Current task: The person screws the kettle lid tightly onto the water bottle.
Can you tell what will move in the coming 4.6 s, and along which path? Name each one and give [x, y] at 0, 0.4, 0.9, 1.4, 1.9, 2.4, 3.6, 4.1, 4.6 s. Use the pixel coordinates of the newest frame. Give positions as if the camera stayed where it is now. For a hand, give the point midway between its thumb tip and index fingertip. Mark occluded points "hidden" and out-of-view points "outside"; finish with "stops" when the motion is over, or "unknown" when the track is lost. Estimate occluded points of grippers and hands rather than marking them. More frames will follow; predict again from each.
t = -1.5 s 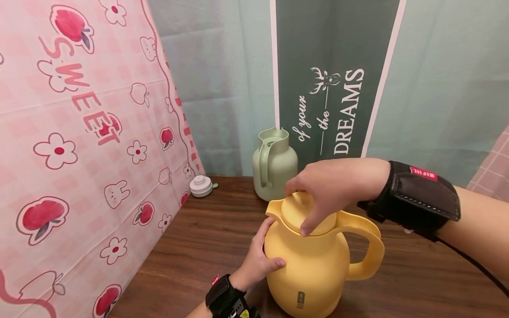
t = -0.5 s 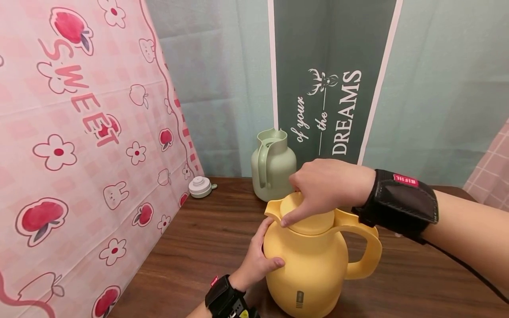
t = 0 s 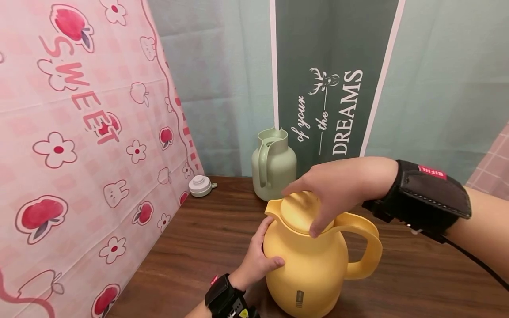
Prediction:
left hand: [287, 237] [287, 237] [287, 237] [286, 236] [287, 235] [287, 236] [266, 255] [268, 280] [275, 283]
right hand: [303, 217] [304, 218] [301, 220] [294, 217] [290, 215] [288, 211] [366, 250] unknown

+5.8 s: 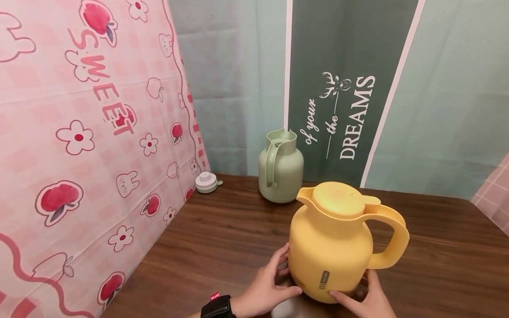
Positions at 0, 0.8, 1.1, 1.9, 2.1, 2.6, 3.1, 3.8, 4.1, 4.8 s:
yellow thermos kettle: [330, 249] [345, 231] [348, 226] [348, 211] [348, 204] [350, 194] [349, 187] [349, 180] stops
yellow kettle lid: [339, 198] [355, 182] [357, 178] [357, 164] [357, 159] [358, 152] [357, 146] [357, 141] stops
left hand: [302, 267] [320, 249] [323, 239] [326, 225] [325, 226] [326, 215] [332, 206] [332, 198] [333, 199] [298, 201]
right hand: [352, 277] [368, 257] [371, 253] [375, 236] [369, 233] [357, 226] [356, 219] [355, 212] [353, 211] [339, 208]

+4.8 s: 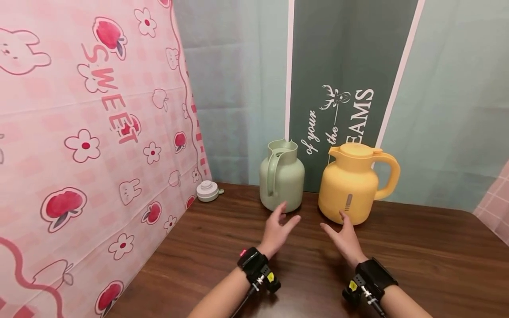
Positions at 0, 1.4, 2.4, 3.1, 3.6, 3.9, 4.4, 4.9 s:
green thermos kettle: [282, 178] [282, 175] [277, 181] [283, 196] [292, 213] [297, 223] [307, 239] [315, 253]
left hand: [298, 209] [252, 199] [251, 203] [260, 208] [273, 211] [279, 215] [287, 227] [293, 241]
right hand: [340, 218] [278, 194] [292, 197] [312, 206] [329, 218] [338, 224] [360, 240] [372, 251]

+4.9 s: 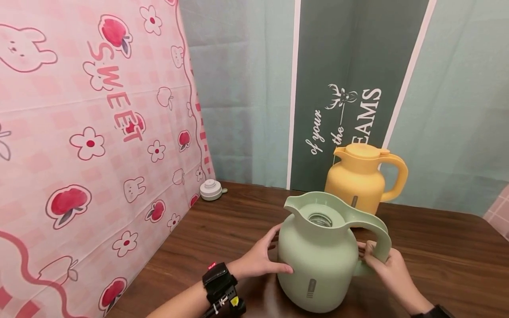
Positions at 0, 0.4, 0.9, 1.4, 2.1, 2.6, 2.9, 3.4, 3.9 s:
green and white kettle lid: [211, 190] [211, 190] [211, 190] [211, 190] [212, 189] [211, 189] [210, 191] [217, 199] [227, 214]
left hand: [295, 244] [297, 252] [288, 240] [237, 196] [223, 197] [223, 197] [225, 197] [229, 207] [234, 226]

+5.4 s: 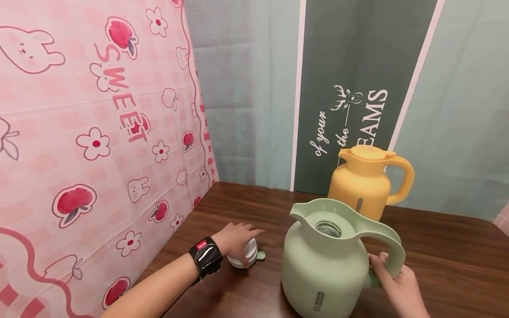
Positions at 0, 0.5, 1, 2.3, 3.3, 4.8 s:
green and white kettle lid: [244, 253] [245, 256] [245, 263] [275, 187] [336, 209] [334, 214]
left hand: [262, 252] [252, 260] [252, 265] [274, 189] [339, 218] [322, 224]

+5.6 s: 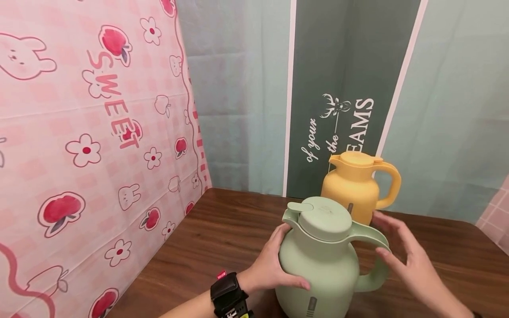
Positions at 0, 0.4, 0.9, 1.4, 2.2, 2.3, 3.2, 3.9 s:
right hand: [382, 233] [342, 217] [326, 220] [326, 223] [321, 220] stops

